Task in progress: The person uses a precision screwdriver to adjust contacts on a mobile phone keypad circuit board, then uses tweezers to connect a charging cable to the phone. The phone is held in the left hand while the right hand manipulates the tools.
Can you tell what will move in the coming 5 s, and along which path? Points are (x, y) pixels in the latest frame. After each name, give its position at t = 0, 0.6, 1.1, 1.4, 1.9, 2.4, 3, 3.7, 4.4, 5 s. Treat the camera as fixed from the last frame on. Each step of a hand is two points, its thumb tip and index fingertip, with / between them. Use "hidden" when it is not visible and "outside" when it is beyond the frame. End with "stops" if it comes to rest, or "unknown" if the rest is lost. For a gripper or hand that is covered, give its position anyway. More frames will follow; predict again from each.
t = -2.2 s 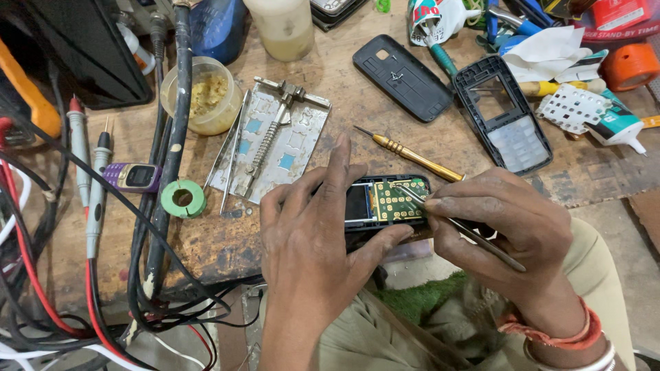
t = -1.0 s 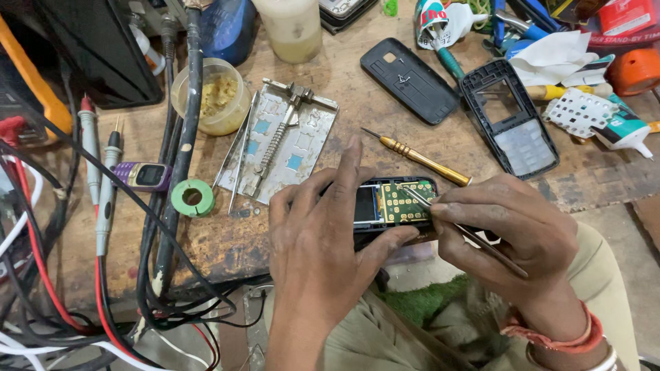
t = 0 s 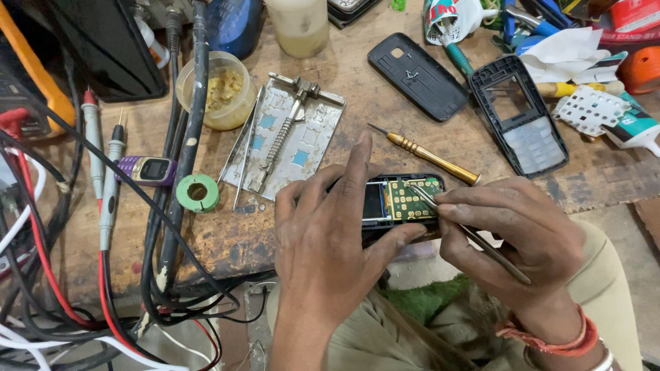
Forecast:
opened mobile phone with exposed green keypad board: (389, 201) (386, 203) (388, 204) (386, 200) (385, 205) (390, 218) (387, 219) (383, 220) (382, 222) (382, 209)
curved metal tweezers: (472, 235) (468, 235) (505, 236) (509, 263) (515, 299) (519, 326) (539, 283) hidden hidden hidden
white charging cable: hidden hidden hidden hidden (368, 358) (381, 350) (392, 302) (449, 253) (413, 297) (435, 259)
left hand: (419, 236)/(358, 134) (417, 235)/(358, 133) (416, 238)/(359, 136) (420, 236)/(356, 135) (423, 241)/(357, 139) (413, 253)/(362, 144) (414, 255)/(365, 153) (419, 259)/(364, 152) (420, 262)/(365, 155) (419, 243)/(363, 154)
right hand: (441, 220)/(455, 205) (440, 219)/(451, 205) (478, 229)/(484, 213) (487, 308)/(491, 294) (453, 363)/(457, 344) (474, 324)/(473, 294) (473, 254)/(489, 228) (559, 225)/(550, 207) (507, 239)/(506, 221) (488, 232)/(490, 228)

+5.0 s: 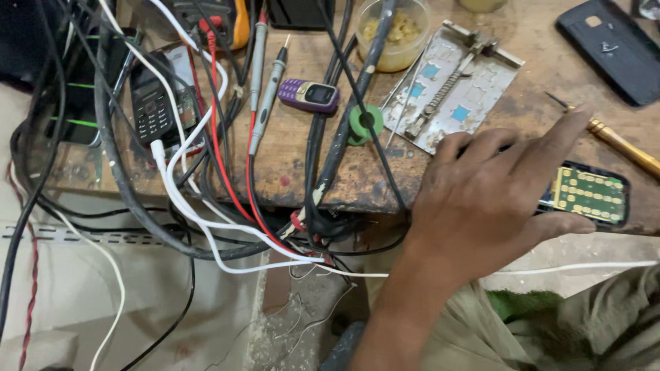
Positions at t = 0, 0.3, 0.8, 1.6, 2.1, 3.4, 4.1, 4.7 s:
opened mobile phone with exposed green keypad board: (562, 190) (567, 190) (558, 200) (589, 210) (576, 208) (589, 177) (583, 162) (587, 163)
white charging cable: (541, 271) (554, 270) (565, 274) (632, 254) (630, 246) (614, 288) (592, 289) (545, 304)
left hand: (591, 237)/(569, 124) (582, 236)/(562, 132) (590, 255)/(571, 127) (598, 260)/(601, 143) (591, 260)/(596, 148) (557, 224)/(598, 149) (579, 233)/(588, 187) (597, 246)/(602, 116)
right hand: (624, 260)/(626, 256) (585, 244)/(589, 241) (655, 278)/outside outside (649, 271)/outside outside (651, 247)/outside (642, 265)/(659, 231)

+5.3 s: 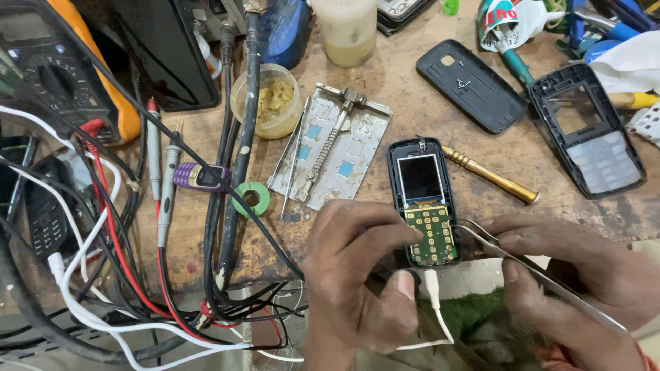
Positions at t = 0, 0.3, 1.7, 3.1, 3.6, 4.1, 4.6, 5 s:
opened mobile phone with exposed green keypad board: (423, 204) (426, 206) (419, 211) (422, 211) (417, 214) (422, 219) (428, 223) (427, 225)
curved metal tweezers: (540, 276) (540, 279) (532, 278) (537, 261) (533, 241) (534, 233) (525, 220) (507, 272)
white charging cable: (445, 336) (445, 336) (445, 336) (445, 336) (445, 336) (445, 336) (445, 336) outside
left hand: (406, 275)/(411, 224) (417, 274)/(423, 236) (417, 264)/(417, 247) (429, 268)/(418, 255) (421, 264)/(416, 252) (424, 262)/(421, 256) (430, 264)/(422, 268) (369, 259)/(396, 232)
right hand: (509, 269)/(507, 245) (506, 267)/(513, 241) (498, 263)/(504, 241) (506, 257)/(512, 236) (514, 239)/(512, 222) (526, 232)/(521, 219) (530, 227)/(524, 214) (445, 277)/(481, 241)

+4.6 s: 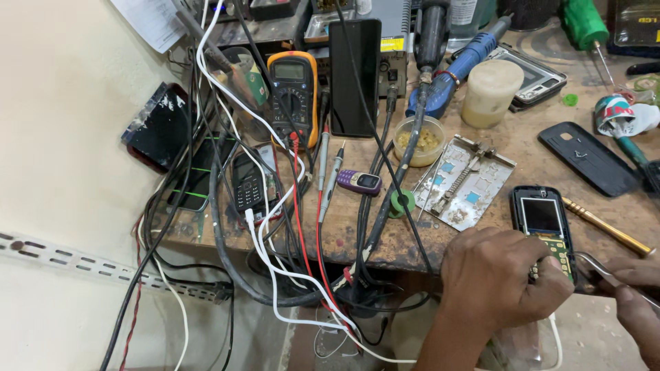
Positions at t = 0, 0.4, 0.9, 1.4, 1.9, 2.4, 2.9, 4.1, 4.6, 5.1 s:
opened mobile phone with exposed green keypad board: (543, 236) (542, 238) (595, 224) (564, 224) (535, 225) (506, 225) (510, 234) (490, 221) (497, 225) (504, 225)
curved metal tweezers: (621, 284) (607, 298) hidden hidden hidden (644, 331) (605, 333) (618, 333) (604, 328) (604, 325)
white charging cable: (558, 356) (478, 370) (523, 358) (627, 361) outside (550, 367) (541, 297) (548, 297) (537, 290) (540, 294)
left hand: (543, 265)/(531, 273) (507, 238)/(523, 231) (528, 251)/(535, 247) outside/(620, 359) (648, 362)/(600, 261) (523, 252)/(509, 226) (527, 259)/(516, 236) (509, 240)/(502, 226) (517, 245)/(509, 227) (523, 247)/(512, 230)
right hand: (626, 291)/(620, 279) (545, 294)/(583, 270) (560, 283)/(599, 265) (563, 290)/(597, 263) (553, 303)/(582, 272) (598, 307)/(609, 299) (556, 310)/(595, 306) (571, 315)/(611, 316) (552, 308)/(596, 309) (556, 312)/(594, 312)

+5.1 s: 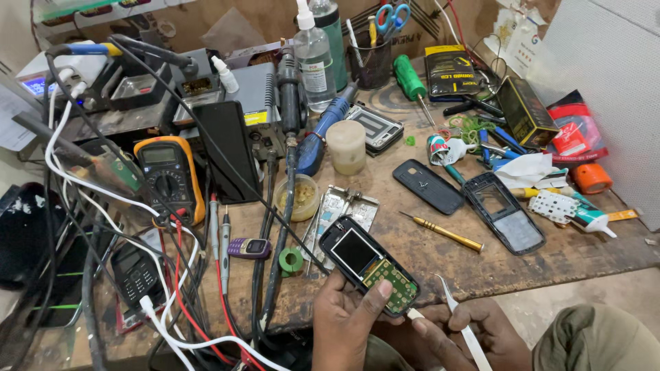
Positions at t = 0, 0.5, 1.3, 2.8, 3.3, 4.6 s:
opened mobile phone with exposed green keypad board: (369, 266) (376, 261) (384, 274) (388, 278) (388, 271) (400, 275)
curved metal tweezers: (464, 327) (467, 327) (490, 267) (499, 279) (502, 271) (500, 298)
white charging cable: (416, 315) (418, 310) (425, 335) (425, 340) (430, 345) (433, 341)
left hand: (384, 281)/(378, 268) (391, 282)/(385, 267) (397, 291)/(389, 271) (402, 292)/(391, 263) (400, 291)/(390, 266) (412, 296)/(403, 282)
right hand: (433, 327)/(455, 318) (432, 324)/(459, 318) (452, 282)/(463, 286) (466, 274)/(472, 285) (473, 283)/(478, 294) (468, 288)/(477, 295)

